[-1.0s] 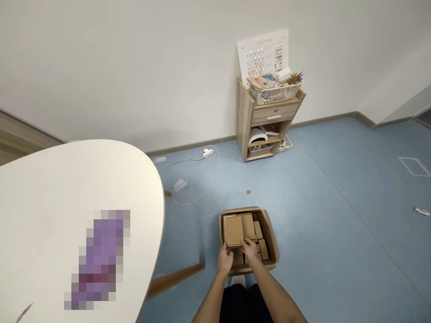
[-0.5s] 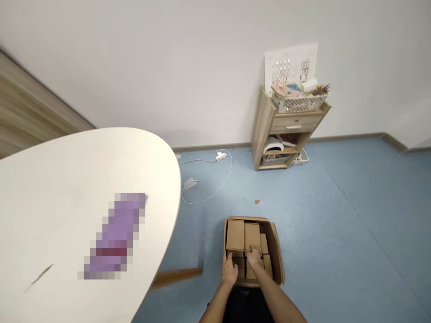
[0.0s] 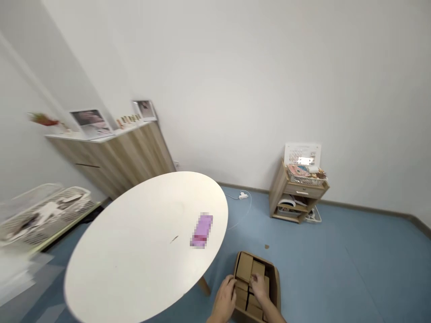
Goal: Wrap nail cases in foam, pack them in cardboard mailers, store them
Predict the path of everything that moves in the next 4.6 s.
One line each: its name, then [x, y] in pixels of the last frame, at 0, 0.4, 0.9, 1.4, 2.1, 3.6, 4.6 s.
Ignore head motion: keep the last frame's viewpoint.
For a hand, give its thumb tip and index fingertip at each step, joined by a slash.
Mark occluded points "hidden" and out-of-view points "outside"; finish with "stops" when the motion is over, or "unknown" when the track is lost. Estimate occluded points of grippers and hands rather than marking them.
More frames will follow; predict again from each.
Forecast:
clear plastic nail case: hidden hidden hidden hidden hidden outside [39, 205]
left hand: [233, 293]/[238, 282] [159, 319]/[167, 297] outside outside outside outside/[3, 210] [49, 202]/[73, 200]
right hand: [250, 279]/[248, 276] [207, 278]/[207, 273] [125, 298]/[133, 289] [59, 273]/[65, 274] outside outside [42, 207]/[52, 199]

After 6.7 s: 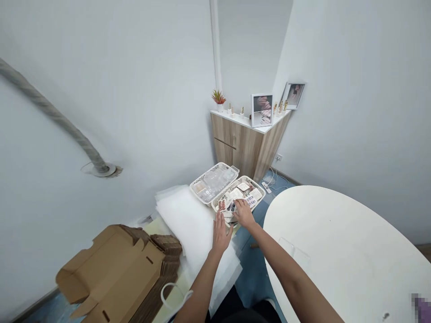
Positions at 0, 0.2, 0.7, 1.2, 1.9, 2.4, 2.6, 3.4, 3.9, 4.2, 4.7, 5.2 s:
clear plastic nail case: [293, 252] [293, 252] [293, 252] [293, 252] [291, 245] [308, 257] [315, 260] [312, 260] [326, 246] [329, 248] stops
card of reddish press-on nails: [222, 205] [221, 206] [225, 201] [284, 223] [285, 243] [301, 255] [310, 259] [311, 260] [326, 246] [329, 248] stops
left hand: [231, 225]/[222, 212] [229, 227]/[222, 213] [229, 224]/[222, 211] [265, 238]/[267, 226] [276, 257]/[280, 241] [292, 274]/[298, 256] [294, 280]/[303, 265] [291, 269]/[307, 263] [304, 260]/[309, 258] [282, 254]/[284, 251] [221, 265]/[218, 251] [202, 274]/[200, 257]
right hand: [234, 211]/[233, 201] [225, 211]/[222, 201] [228, 206]/[224, 197] [285, 231]/[283, 218] [296, 252]/[301, 242] [323, 269]/[329, 259] [328, 269]/[328, 255] [306, 281]/[307, 263] [334, 270]/[325, 250] [311, 251]/[304, 239] [236, 252]/[229, 241] [213, 261]/[205, 244]

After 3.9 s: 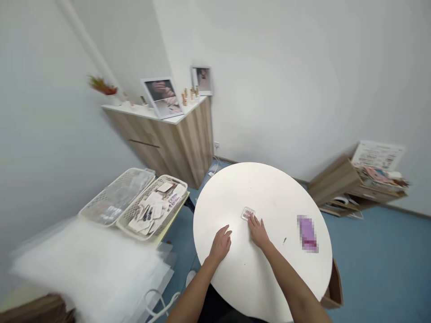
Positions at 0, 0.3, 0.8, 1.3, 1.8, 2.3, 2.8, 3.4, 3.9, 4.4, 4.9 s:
white foam sheet: [91, 267] [91, 267] [91, 267] [91, 267] [90, 291] [92, 285] [230, 243] [228, 252] [232, 249] [228, 240] [228, 232]
left hand: [227, 238]/[232, 232] [202, 244]/[205, 240] [132, 296]/[128, 282] [111, 320]/[104, 303] [101, 314]/[105, 296] [119, 280]/[129, 277] [226, 247]/[235, 242] [219, 266]/[232, 259] [230, 272]/[233, 261] [230, 262]/[227, 242] unknown
right hand: [253, 231]/[247, 218] [233, 226]/[228, 217] [151, 270]/[142, 263] [129, 295]/[117, 280] [112, 285]/[116, 289] [150, 256]/[137, 258] [257, 237]/[246, 233] [256, 249]/[251, 247] [257, 261]/[250, 260] [243, 232]/[241, 231] [238, 216]/[239, 215]

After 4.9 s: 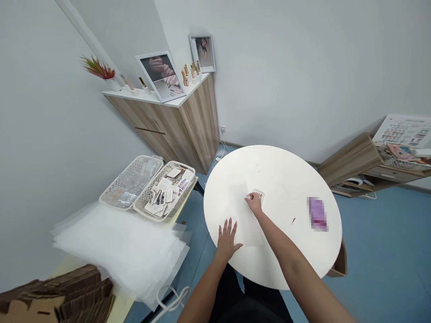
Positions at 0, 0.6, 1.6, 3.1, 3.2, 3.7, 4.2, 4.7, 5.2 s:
clear plastic nail case: [258, 195] [261, 196] [257, 220] [255, 225] [255, 225] [255, 222] [252, 214] stops
card of reddish press-on nails: [259, 195] [261, 196] [257, 220] hidden hidden hidden hidden hidden hidden
white foam sheet: [237, 214] [243, 215] [257, 225] [255, 218] [255, 217] [255, 215] stops
right hand: [246, 198]/[248, 198] [261, 200]/[263, 189] [265, 240]/[264, 232] [263, 233]/[256, 223] [263, 232]/[255, 223] [261, 229]/[256, 224] [259, 214]/[256, 210] [257, 212]/[257, 206] [261, 220]/[262, 209]

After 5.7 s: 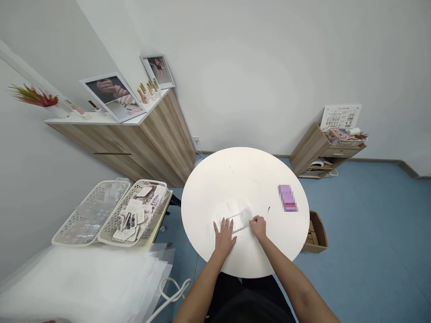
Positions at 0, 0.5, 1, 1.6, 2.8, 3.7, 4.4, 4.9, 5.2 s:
white foam sheet: [236, 219] [229, 221] [229, 221] [234, 216] [227, 209] [229, 202] [234, 198] stops
left hand: [234, 235]/[234, 220] [224, 237]/[224, 221] [224, 231]/[225, 232] [236, 229]/[237, 220] [227, 217]/[226, 207] [229, 219]/[232, 206] [187, 248]/[190, 239] outside outside
right hand: [251, 220]/[250, 219] [240, 235]/[234, 225] [242, 240]/[235, 228] [246, 245]/[235, 231] [232, 210]/[232, 210] [237, 207]/[232, 205] [212, 213]/[206, 211] outside outside

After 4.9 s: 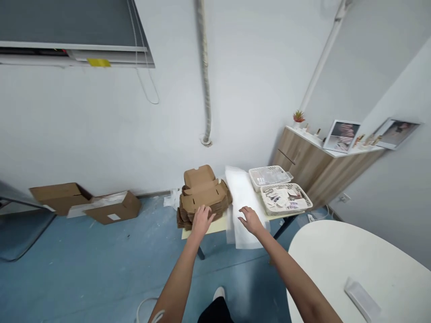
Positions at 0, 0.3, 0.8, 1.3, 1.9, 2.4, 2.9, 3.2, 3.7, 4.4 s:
flat unfolded cardboard mailer: [202, 189] [201, 188] [200, 187] [200, 185] [225, 177] [371, 249] outside outside outside outside
left hand: [214, 213]/[212, 214] [202, 208]/[195, 207] [201, 211]/[195, 202] [195, 203]/[182, 189] [208, 187]/[215, 182] [332, 254]/[339, 249] outside outside outside outside
right hand: [240, 217]/[238, 212] [211, 209]/[212, 203] [208, 204]/[210, 202] [210, 195]/[208, 195] [233, 185]/[228, 184] [386, 286]/[367, 268] outside outside outside outside

